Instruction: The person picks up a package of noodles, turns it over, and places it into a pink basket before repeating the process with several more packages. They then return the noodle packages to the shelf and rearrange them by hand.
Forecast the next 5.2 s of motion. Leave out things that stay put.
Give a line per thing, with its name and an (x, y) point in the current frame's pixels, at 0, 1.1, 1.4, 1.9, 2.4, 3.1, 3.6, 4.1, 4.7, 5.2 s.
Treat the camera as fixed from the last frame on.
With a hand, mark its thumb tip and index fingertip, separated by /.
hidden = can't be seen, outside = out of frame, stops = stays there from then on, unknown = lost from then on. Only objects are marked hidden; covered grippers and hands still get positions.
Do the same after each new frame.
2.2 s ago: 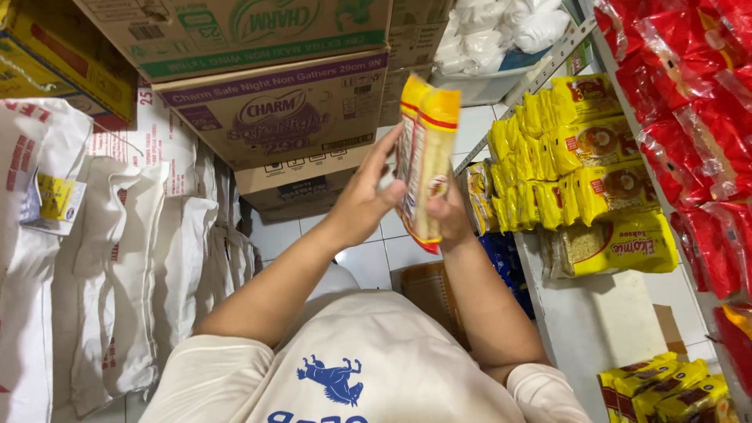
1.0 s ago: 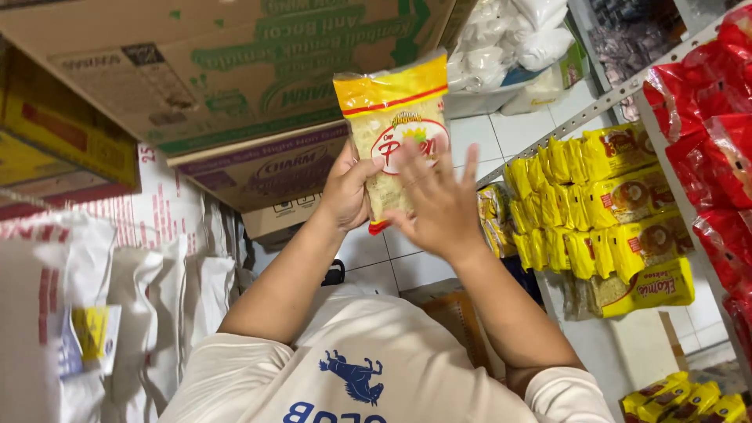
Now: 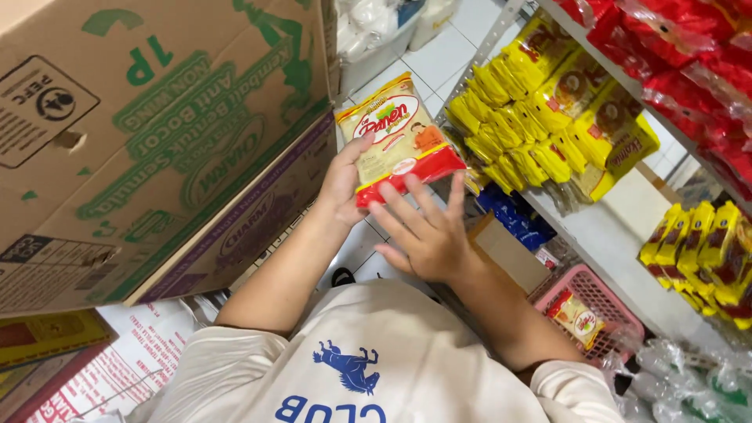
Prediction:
small yellow and red Panen noodle pack: (397, 141) (574, 178) (723, 210) outside outside outside outside stops
left hand: (371, 135)/(399, 132) (525, 162)/(526, 140) (620, 190)/(624, 167) (647, 185)/(656, 171) (643, 211)/(655, 208) (689, 2)/outside outside outside outside outside
right hand: (380, 242)/(385, 197) (561, 248)/(560, 205) (682, 284)/(688, 241) outside outside unknown

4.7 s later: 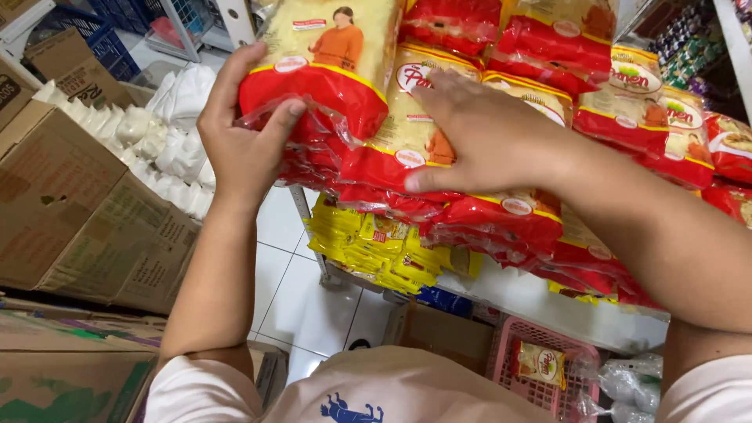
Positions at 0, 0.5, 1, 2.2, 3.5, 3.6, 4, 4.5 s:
small yellow and red Panen noodle pack: (539, 363) (539, 363) (539, 363) (528, 310) (537, 347) (523, 348) (412, 368) (308, 406)
large yellow and red Panen noodle pack: (323, 53) (259, 52) (259, 52) hidden hidden hidden hidden hidden
left hand: (300, 103)/(263, 57) (266, 110)/(205, 31) (593, 374)/(635, 357) (523, 306)/(519, 295) (540, 331)/(538, 316) (521, 331)/(521, 313) (398, 348)/(401, 334) (252, 386)/(276, 384)
right hand: (417, 179)/(419, 74) (498, 174)/(517, 76) outside (524, 330)/(521, 326) (569, 346)/(572, 328) (556, 348)/(558, 327) (446, 354)/(445, 334) (347, 377)/(336, 371)

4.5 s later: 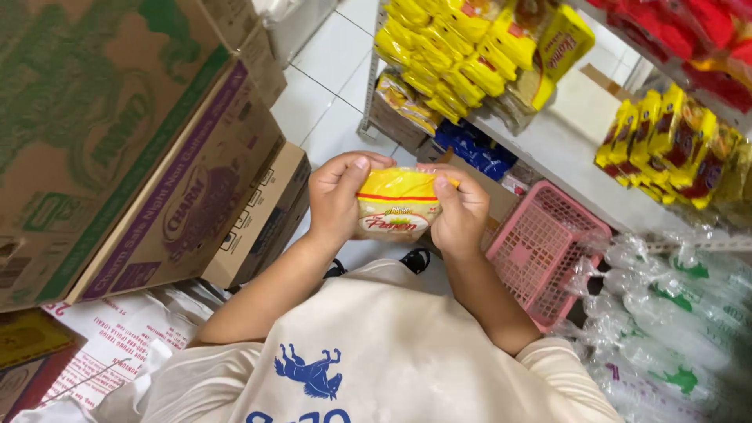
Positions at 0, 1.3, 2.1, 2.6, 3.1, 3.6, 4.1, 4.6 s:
small yellow and red Panen noodle pack: (397, 204) (380, 205) (375, 212) (353, 187) (333, 179) (321, 168) (337, 171) (352, 167)
left hand: (364, 162)/(381, 170) (383, 205)/(382, 169) (321, 200)/(411, 196) (295, 190)/(372, 169) (268, 173)/(355, 143) (255, 167)/(342, 130) (274, 158)/(356, 132) (324, 156)/(373, 145)
right hand: (442, 180)/(432, 175) (395, 165)/(402, 155) (384, 106)/(388, 107) (402, 146)/(418, 94) (396, 160)/(432, 99) (386, 180)/(410, 115) (359, 224)/(373, 160) (356, 218)/(393, 141)

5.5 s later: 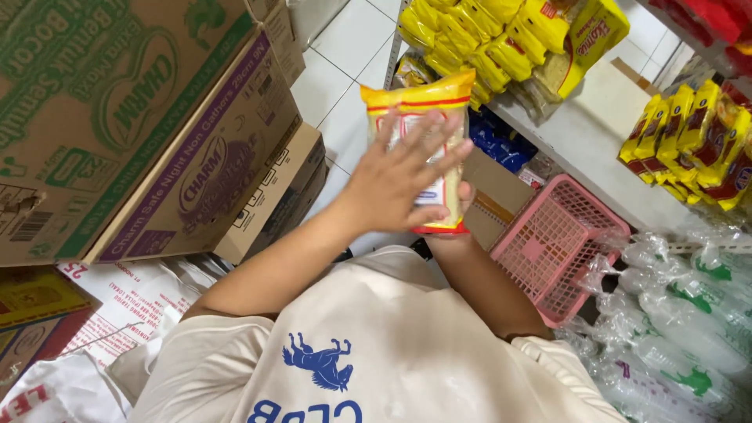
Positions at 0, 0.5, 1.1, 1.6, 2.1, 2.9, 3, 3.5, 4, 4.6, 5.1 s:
small yellow and red Panen noodle pack: (421, 153) (393, 152) (360, 132) (394, 153) (498, 130) (712, 22) (724, 23) outside outside outside outside
left hand: (445, 204)/(453, 132) (393, 152)/(386, 109) (318, 118)/(370, 100) (363, 126)/(370, 116) (436, 96)/(443, 99) (588, 5)/(589, 3) (600, 0)/outside (705, 55)/(693, 38) (751, 63)/(729, 42) outside outside
right hand: (473, 183)/(439, 120) (406, 178)/(414, 121) (406, 163)/(402, 133) (407, 188)/(415, 151) (480, 124)/(485, 113) (608, 98)/(609, 61) (613, 105)/(614, 67) (677, 123)/(678, 97) (728, 146)/(726, 123) (748, 207)/outside outside

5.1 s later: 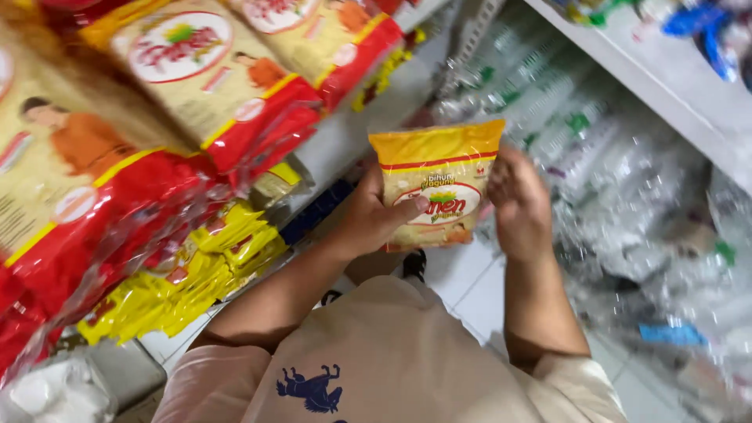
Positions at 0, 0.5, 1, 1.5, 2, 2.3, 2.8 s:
small yellow and red Panen noodle pack: (435, 188) (435, 178) (404, 128) outside outside outside outside
left hand: (422, 202)/(419, 160) (414, 140)/(419, 127) (350, 81)/(359, 62) (289, 82)/(295, 43) (313, 131)/(313, 101) (252, 184)/(253, 159) (28, 205)/outside
right hand: (503, 184)/(489, 159) (486, 153)/(488, 148) (416, 143)/(437, 90) outside outside outside outside

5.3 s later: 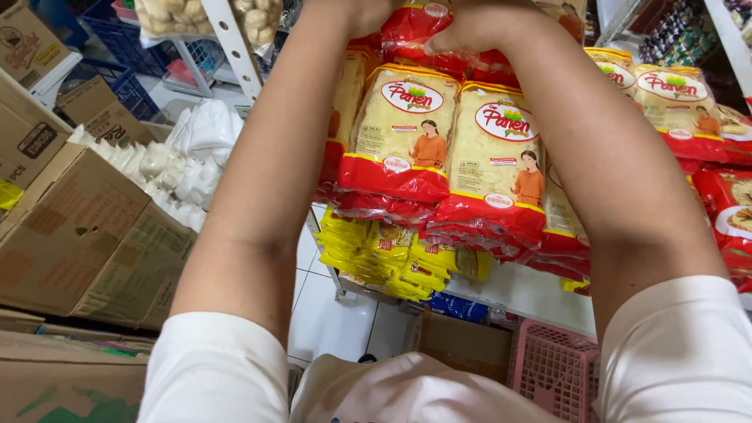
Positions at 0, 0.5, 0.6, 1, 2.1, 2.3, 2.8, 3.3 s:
large yellow and red Panen noodle pack: (417, 24) (411, 46) (409, 51) hidden hidden hidden hidden hidden

